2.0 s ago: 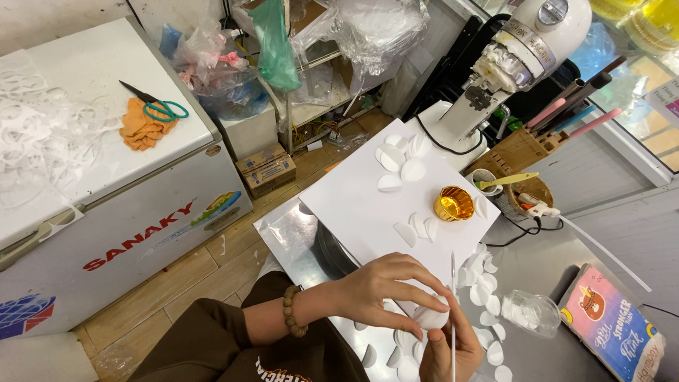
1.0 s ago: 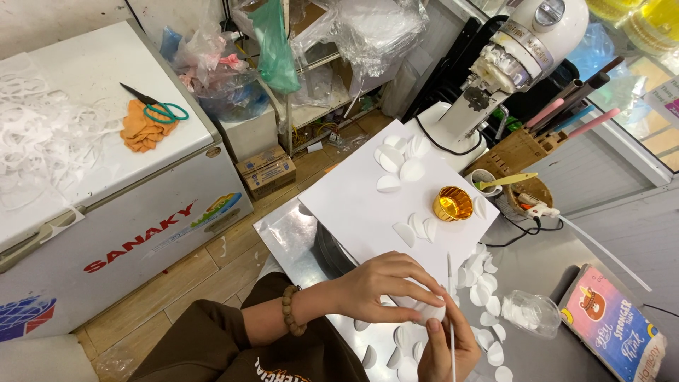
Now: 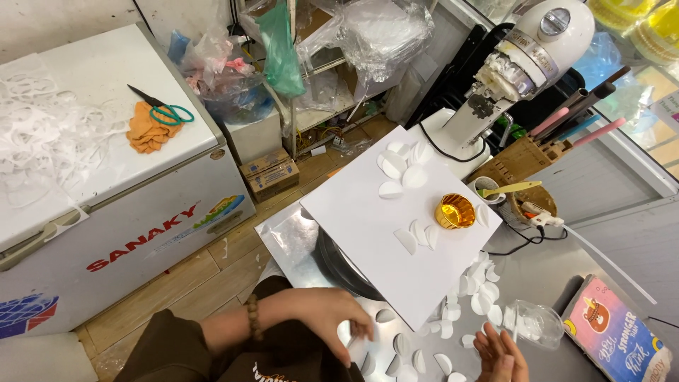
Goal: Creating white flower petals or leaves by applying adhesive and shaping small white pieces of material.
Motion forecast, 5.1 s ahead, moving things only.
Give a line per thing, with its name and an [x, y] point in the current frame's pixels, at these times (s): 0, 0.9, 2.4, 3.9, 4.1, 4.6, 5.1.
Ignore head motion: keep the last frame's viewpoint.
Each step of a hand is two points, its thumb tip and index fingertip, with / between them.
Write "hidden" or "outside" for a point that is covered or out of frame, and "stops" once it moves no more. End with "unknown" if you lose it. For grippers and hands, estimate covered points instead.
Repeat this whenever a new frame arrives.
thin white glue brush: [516, 327] [466, 317] hidden [424, 305] [436, 315] [518, 356] [494, 351]
white oval petal: hidden hidden hidden [393, 268] [400, 280] [471, 342] [487, 344]
left hand: [346, 361]/[367, 337] [341, 332]/[352, 312] [389, 221]/[384, 219] [396, 250]/[403, 240] [395, 258]/[400, 246] [399, 258]/[403, 240] [405, 204]/[399, 193]
right hand: [509, 353]/[504, 333] [451, 309]/[465, 301] [458, 337]/[472, 325] [405, 285]/[406, 277] [411, 302]/[413, 297] [486, 349]/[486, 342] [485, 345]/[482, 339]

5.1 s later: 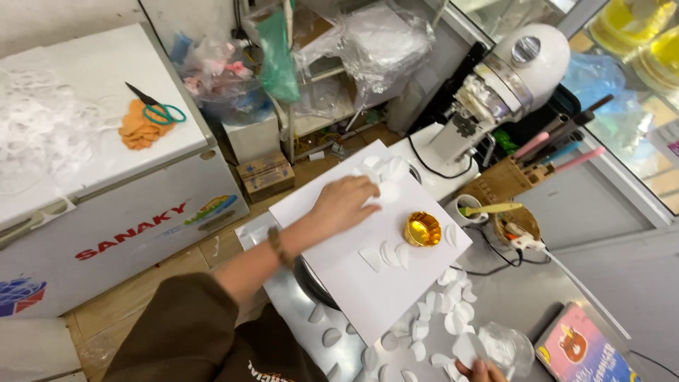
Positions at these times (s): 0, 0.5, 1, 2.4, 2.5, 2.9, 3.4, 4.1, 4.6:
thin white glue brush: [469, 359] [441, 353] [456, 302] [426, 325] [428, 327] [425, 336] [426, 334] [418, 325] [421, 332]
white oval petal: [465, 350] [405, 334] [358, 294] [398, 294] [398, 297] [397, 299] [399, 302] [401, 309] [394, 293]
left hand: [378, 211]/[373, 199] [396, 328]/[403, 319] [351, 283]/[353, 281] [378, 279]/[389, 275] [376, 282]/[385, 278] [379, 285]/[373, 277] [379, 286]/[388, 271] [375, 285]/[380, 278] [376, 269]/[373, 265]
right hand: [463, 352]/[461, 345] [413, 355]/[419, 341] [440, 294]/[454, 295] [403, 308]/[406, 299] [400, 306]/[406, 299] [400, 308]/[405, 304] [396, 314]/[404, 314] [413, 315]/[409, 319] [395, 310]/[401, 312]

